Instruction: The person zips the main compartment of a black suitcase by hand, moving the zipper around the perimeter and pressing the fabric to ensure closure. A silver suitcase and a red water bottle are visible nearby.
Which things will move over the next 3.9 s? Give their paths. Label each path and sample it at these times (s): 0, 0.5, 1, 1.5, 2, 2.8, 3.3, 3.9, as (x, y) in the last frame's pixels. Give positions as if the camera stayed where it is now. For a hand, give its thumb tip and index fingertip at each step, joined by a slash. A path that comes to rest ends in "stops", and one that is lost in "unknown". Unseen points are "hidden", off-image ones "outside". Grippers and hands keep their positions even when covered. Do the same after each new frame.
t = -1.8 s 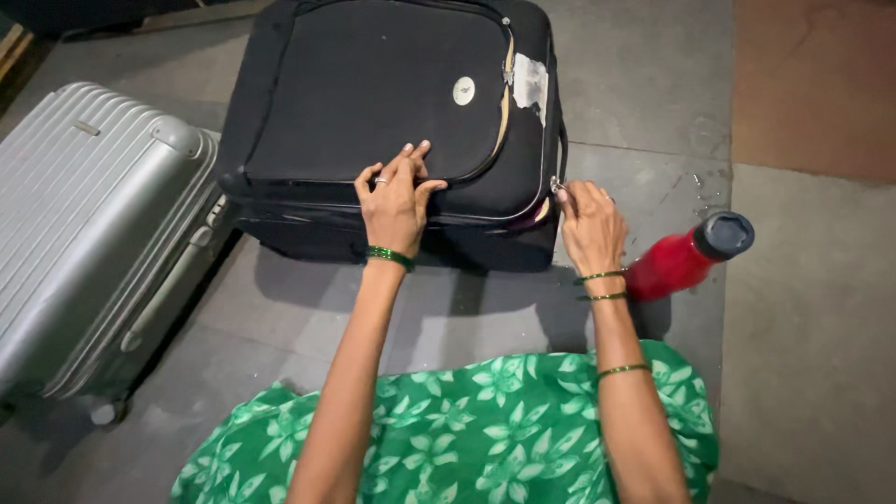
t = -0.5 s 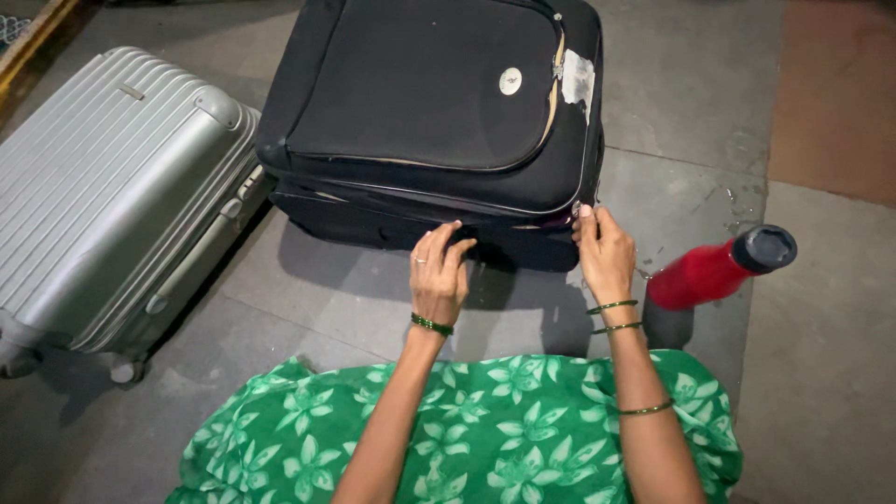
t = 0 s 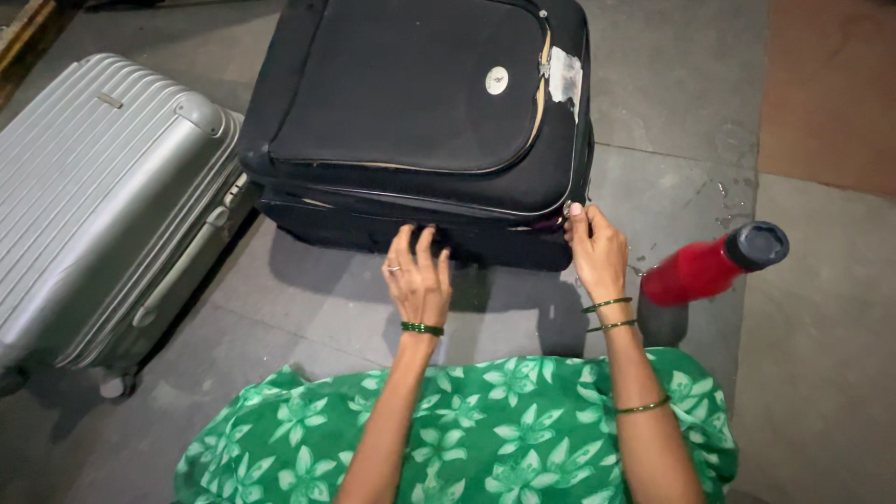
black fabric suitcase: (423, 112) (425, 111) (426, 114) (429, 113) (422, 137) (425, 189) (426, 186) (417, 183)
left hand: (443, 251)/(427, 228) (393, 234)/(368, 217) (380, 222)/(358, 206) (375, 230)/(348, 201) (366, 259)/(355, 249) (520, 243)/(500, 168) (513, 209)/(505, 161) (493, 229)/(476, 171)
right hand: (575, 206)/(572, 226) (579, 204)/(574, 225) (580, 205)/(575, 224) (585, 208)/(584, 211) (597, 207)/(596, 212) (638, 202)/(635, 193) (639, 236)/(635, 220) (604, 239)/(616, 243)

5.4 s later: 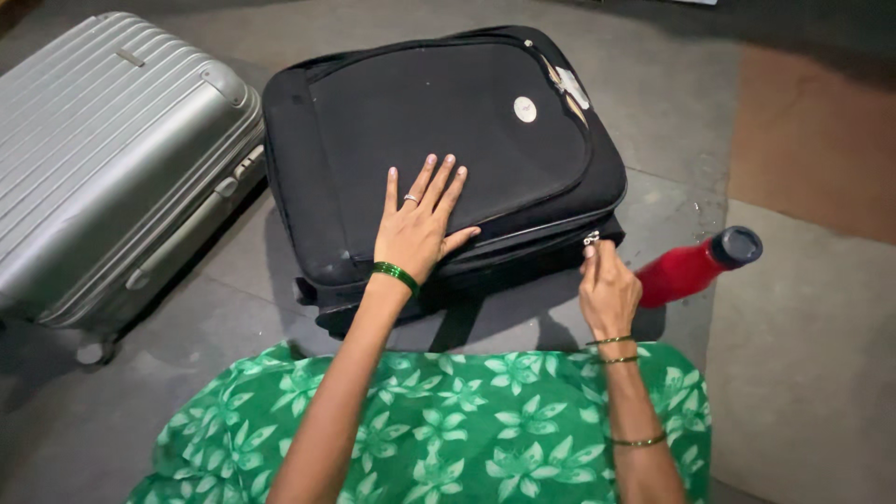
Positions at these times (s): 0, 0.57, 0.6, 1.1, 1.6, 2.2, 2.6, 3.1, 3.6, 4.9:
black fabric suitcase: (442, 171) (445, 170) (446, 171) (443, 171) (426, 181) (407, 186) (423, 190) (429, 185) (425, 184) (432, 176)
left hand: (478, 233)/(461, 168) (475, 234)/(462, 170) (475, 234)/(462, 170) (403, 262)/(366, 182) (406, 265)/(368, 192) (350, 309)/(335, 275) (433, 322)/(414, 315) (442, 313)/(439, 316) (432, 315)/(429, 329) (289, 151)/(282, 164)
right hand: (590, 247)/(591, 255) (542, 268)/(546, 276) (541, 269)/(545, 276) (540, 266)/(543, 276) (462, 307)/(473, 312) (445, 273)/(453, 274) (423, 222)/(432, 183) (429, 227)/(436, 188) (434, 231)/(437, 190) (455, 234)/(482, 205)

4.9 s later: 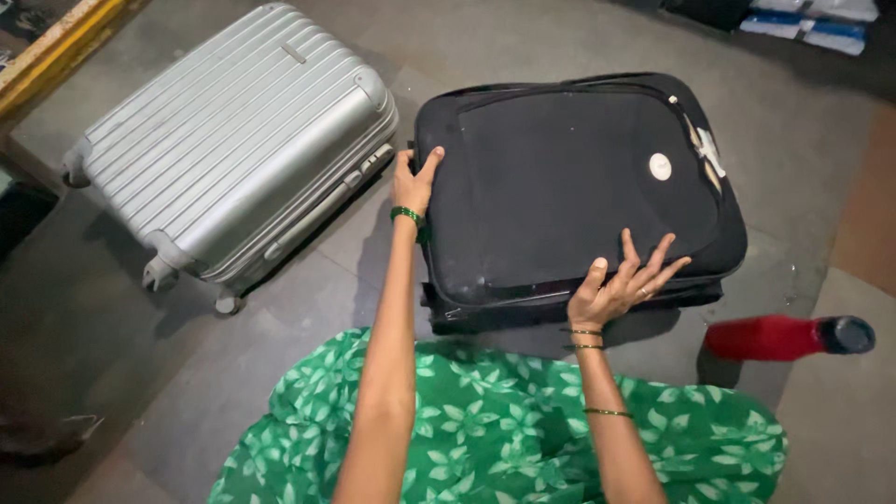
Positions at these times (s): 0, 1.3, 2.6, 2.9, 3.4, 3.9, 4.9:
black fabric suitcase: (577, 196) (587, 206) (586, 224) (585, 221) (588, 218) (588, 224) (588, 215)
left hand: (439, 149)/(421, 156) (593, 356)/(574, 288) (590, 366)/(619, 288) (582, 366)/(616, 283) (589, 368)/(622, 289) (519, 345)/(507, 334) (520, 343)/(516, 348)
right hand: (603, 256)/(624, 232) (653, 277)/(674, 245) (603, 356)/(616, 361) (601, 359)/(611, 366) (523, 357)/(530, 359) (543, 260)/(572, 221) (540, 257)/(565, 217)

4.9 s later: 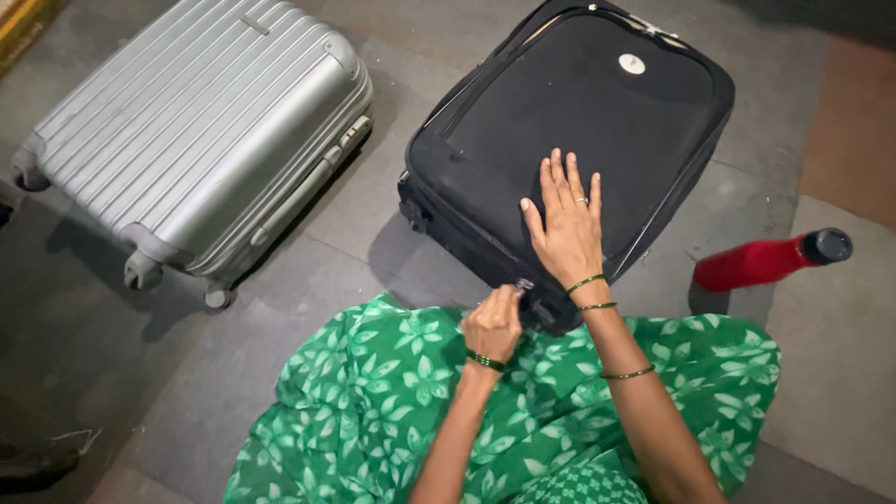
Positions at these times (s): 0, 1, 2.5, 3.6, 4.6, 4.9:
black fabric suitcase: (568, 157) (568, 157) (597, 156) (593, 151) (598, 151) (600, 155)
left hand: (513, 292)/(509, 297) (424, 233)/(411, 223) (497, 300)/(490, 286) (560, 282)/(559, 285) (492, 266)/(485, 268) (490, 268)/(479, 244)
right hand: (525, 203)/(547, 161) (531, 211)/(544, 176) (684, 249)/(715, 203) (582, 204)/(587, 166) (613, 233)/(629, 197) (485, 255)/(513, 209)

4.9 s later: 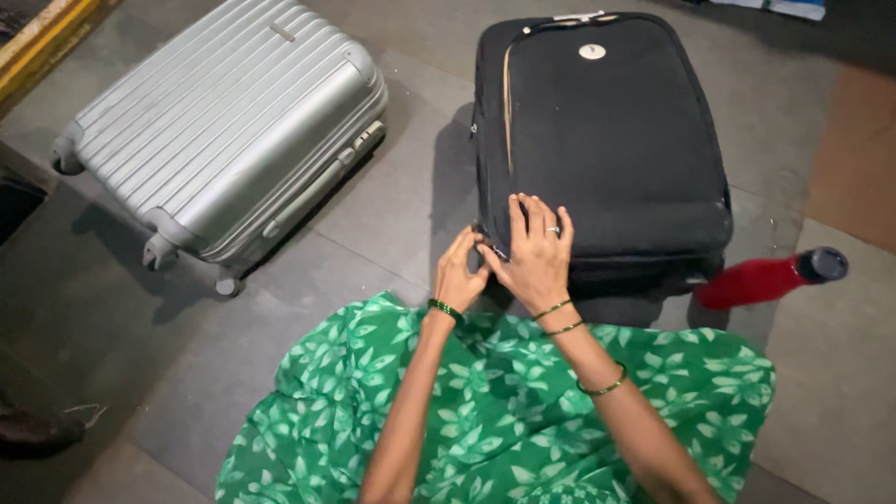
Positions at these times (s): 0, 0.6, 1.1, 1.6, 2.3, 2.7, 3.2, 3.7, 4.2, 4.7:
black fabric suitcase: (599, 151) (605, 149) (610, 148) (611, 152) (613, 146) (614, 149) (604, 152) (610, 148) (616, 152) (622, 154)
left hand: (489, 259)/(480, 234) (534, 281)/(517, 271) (553, 285)/(543, 276) (555, 289)/(552, 278) (536, 263)/(527, 266) (501, 230)/(497, 225) (536, 233)/(519, 200) (501, 162)/(489, 140) (497, 155)/(492, 150) (493, 156)/(489, 155)
right hand: (484, 243)/(513, 198) (526, 251)/(533, 215) (552, 264)/(559, 226) (553, 261)/(559, 225) (552, 263)/(561, 226) (557, 261)/(564, 226) (560, 252)/(567, 219) (554, 256)/(561, 224) (565, 235)/(571, 213) (532, 176)/(557, 124)

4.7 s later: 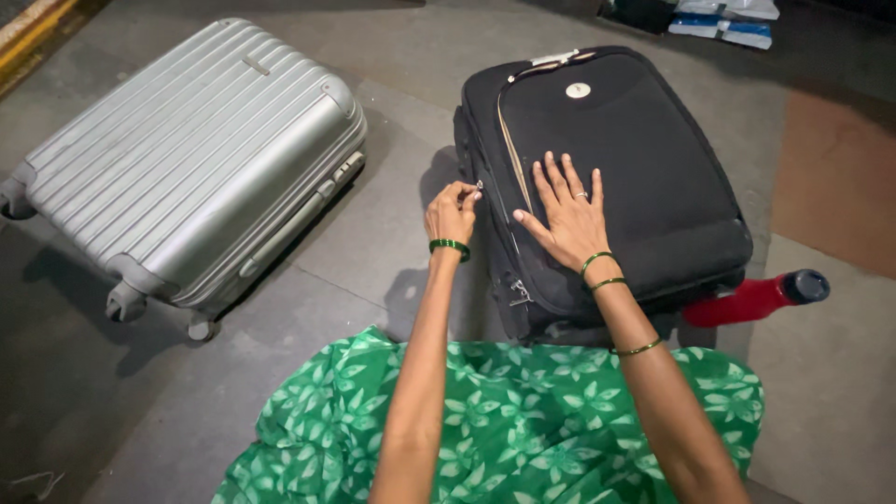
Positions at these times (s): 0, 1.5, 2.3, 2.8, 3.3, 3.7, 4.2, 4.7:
left hand: (475, 192)/(471, 191) (467, 192)/(468, 191) (468, 195)/(468, 193) (470, 200)/(468, 200) (471, 213)/(471, 212) (461, 198)/(466, 198) (470, 193)/(466, 173) (472, 192)/(467, 185)
right hand: (518, 214)/(539, 163) (487, 223)/(508, 148) (495, 212)/(506, 155) (494, 212)/(504, 163) (494, 207)/(499, 160) (477, 211)/(476, 201) (483, 201)/(486, 199) (464, 207)/(475, 191)

